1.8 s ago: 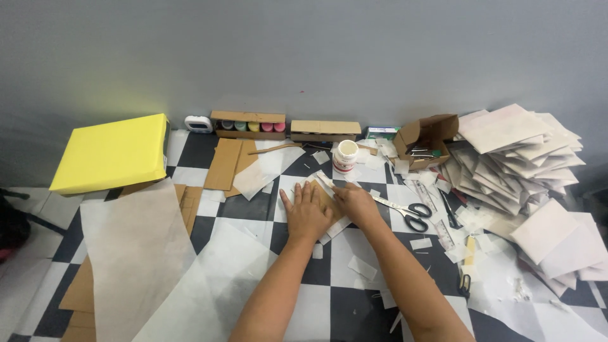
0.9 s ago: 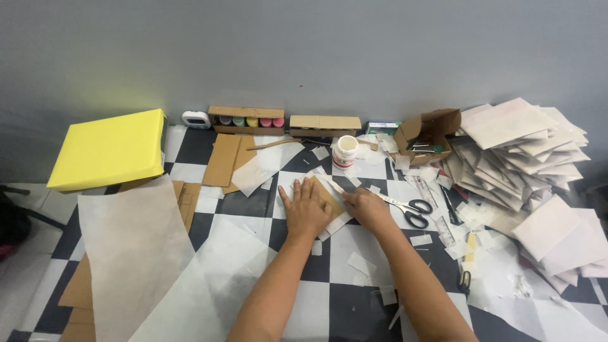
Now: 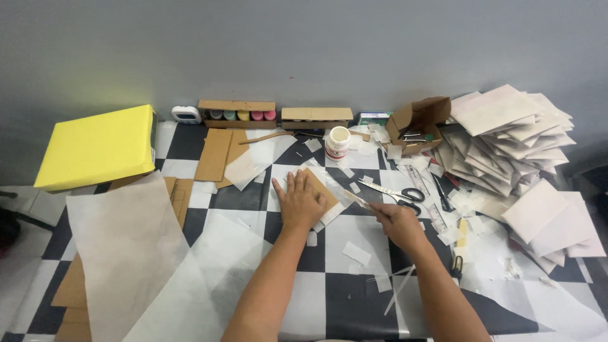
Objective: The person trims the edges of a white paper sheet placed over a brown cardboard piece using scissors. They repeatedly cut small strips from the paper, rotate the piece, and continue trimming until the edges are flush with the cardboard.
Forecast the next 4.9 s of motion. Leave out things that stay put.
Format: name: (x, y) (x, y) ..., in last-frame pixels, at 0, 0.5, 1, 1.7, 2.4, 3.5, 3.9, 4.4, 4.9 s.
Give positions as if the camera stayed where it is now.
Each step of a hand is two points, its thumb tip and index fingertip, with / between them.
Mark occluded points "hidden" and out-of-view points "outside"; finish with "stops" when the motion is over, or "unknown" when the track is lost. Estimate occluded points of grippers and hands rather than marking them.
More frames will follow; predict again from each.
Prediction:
white glue jar: (338, 143) (338, 143) (338, 143) (338, 143) (338, 143) (356, 158) (347, 150) (340, 145) (340, 145)
flat wooden glue stick: (360, 201) (351, 200) (357, 195) (365, 206) (391, 175) (379, 168) (391, 171) (366, 200) (357, 201)
left hand: (320, 195)/(309, 176) (320, 195)/(309, 176) (320, 195)/(309, 176) (321, 194)/(309, 175) (342, 164)/(315, 142) (357, 170)/(352, 150) (348, 168)/(338, 142) (326, 190)/(318, 175) (333, 198)/(320, 180)
right hand: (377, 213)/(372, 206) (370, 220)/(362, 212) (373, 208)/(367, 201) (382, 220)/(376, 211) (409, 193)/(409, 186) (396, 172)/(392, 168) (409, 176)/(406, 172) (383, 210)/(380, 203) (377, 215)/(371, 207)

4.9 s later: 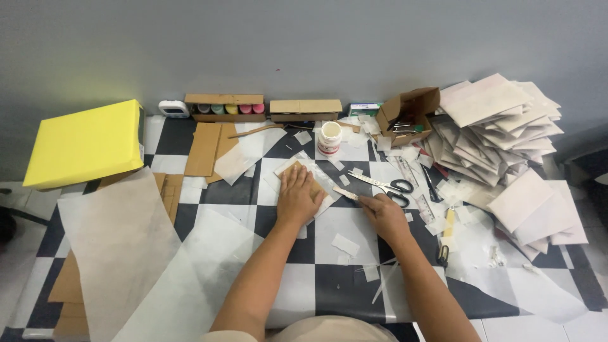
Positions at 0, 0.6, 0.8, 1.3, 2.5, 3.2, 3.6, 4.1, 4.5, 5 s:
flat wooden glue stick: (347, 194) (345, 193) (355, 201) (353, 200) (350, 199) (351, 198) (346, 196) (345, 184) (339, 182) (333, 180)
right hand: (367, 207)/(361, 199) (361, 209)/(357, 202) (372, 217)/(368, 211) (369, 213)/(364, 207) (366, 213)/(361, 206) (367, 213)/(364, 207) (363, 211)/(358, 204) (360, 202)/(357, 194) (354, 199)/(352, 192) (348, 194)/(345, 188)

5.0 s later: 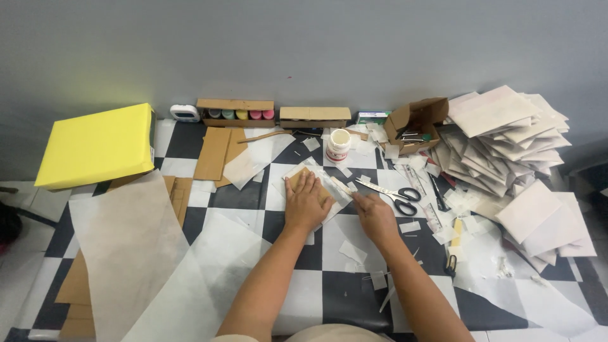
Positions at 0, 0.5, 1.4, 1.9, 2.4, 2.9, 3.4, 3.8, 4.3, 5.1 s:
flat wooden glue stick: (342, 187) (328, 177) (323, 171) (328, 168) (326, 176) (359, 209) (354, 209) (347, 202) (345, 204) (351, 208)
left hand: (331, 198)/(319, 179) (332, 199)/(313, 171) (332, 201)/(308, 168) (331, 201)/(307, 167) (331, 203)/(306, 166) (330, 200)/(306, 165) (330, 200)/(307, 167) (330, 200)/(308, 168) stops
right hand: (356, 202)/(353, 196) (341, 191)/(339, 187) (337, 187)/(334, 182) (343, 182)/(341, 179) (342, 189)/(337, 187) (376, 225)/(370, 221) (372, 228)/(366, 222) (362, 218)/(359, 211) (365, 224)/(354, 213) (371, 225)/(362, 214)

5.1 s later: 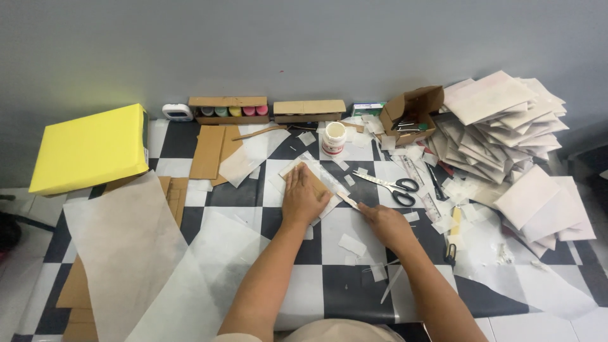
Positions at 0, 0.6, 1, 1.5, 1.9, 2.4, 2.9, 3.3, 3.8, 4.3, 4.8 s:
flat wooden glue stick: (349, 200) (348, 194) (352, 196) (344, 197) (329, 176) (332, 178) (320, 168) (326, 167) (314, 160) (331, 185) (368, 199)
left hand: (329, 193)/(305, 166) (329, 194)/(306, 166) (329, 193)/(306, 166) (328, 192)/(306, 166) (328, 192)/(306, 168) (328, 193)/(306, 167) (325, 196)/(305, 168) (327, 194)/(305, 167) (327, 197)/(305, 168) (327, 193)/(306, 167) (305, 190)/(301, 166)
right hand: (370, 216)/(360, 206) (368, 215)/(360, 203) (372, 215)/(364, 203) (368, 215)/(355, 205) (349, 192)/(339, 183) (352, 196)/(344, 186) (340, 185)/(332, 175) (346, 186)/(337, 175) (332, 179)/(325, 166) (354, 199)/(344, 196) (386, 209)/(385, 192)

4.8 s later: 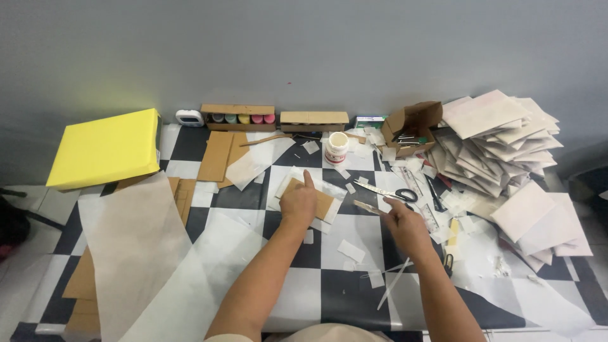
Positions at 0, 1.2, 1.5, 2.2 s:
white glue jar: (336, 148) (337, 145) (354, 161) (354, 171)
flat wooden glue stick: (369, 208) (373, 200) (378, 186) (371, 184)
brown cardboard piece with white paper backing: (307, 199) (313, 223) stops
left hand: (308, 198)/(304, 174) (345, 160)/(327, 138) (354, 171)/(354, 148) (345, 172)/(353, 158)
right hand: (386, 218)/(385, 201) (392, 210)/(392, 204) (396, 197)/(399, 194) (391, 188)/(388, 184)

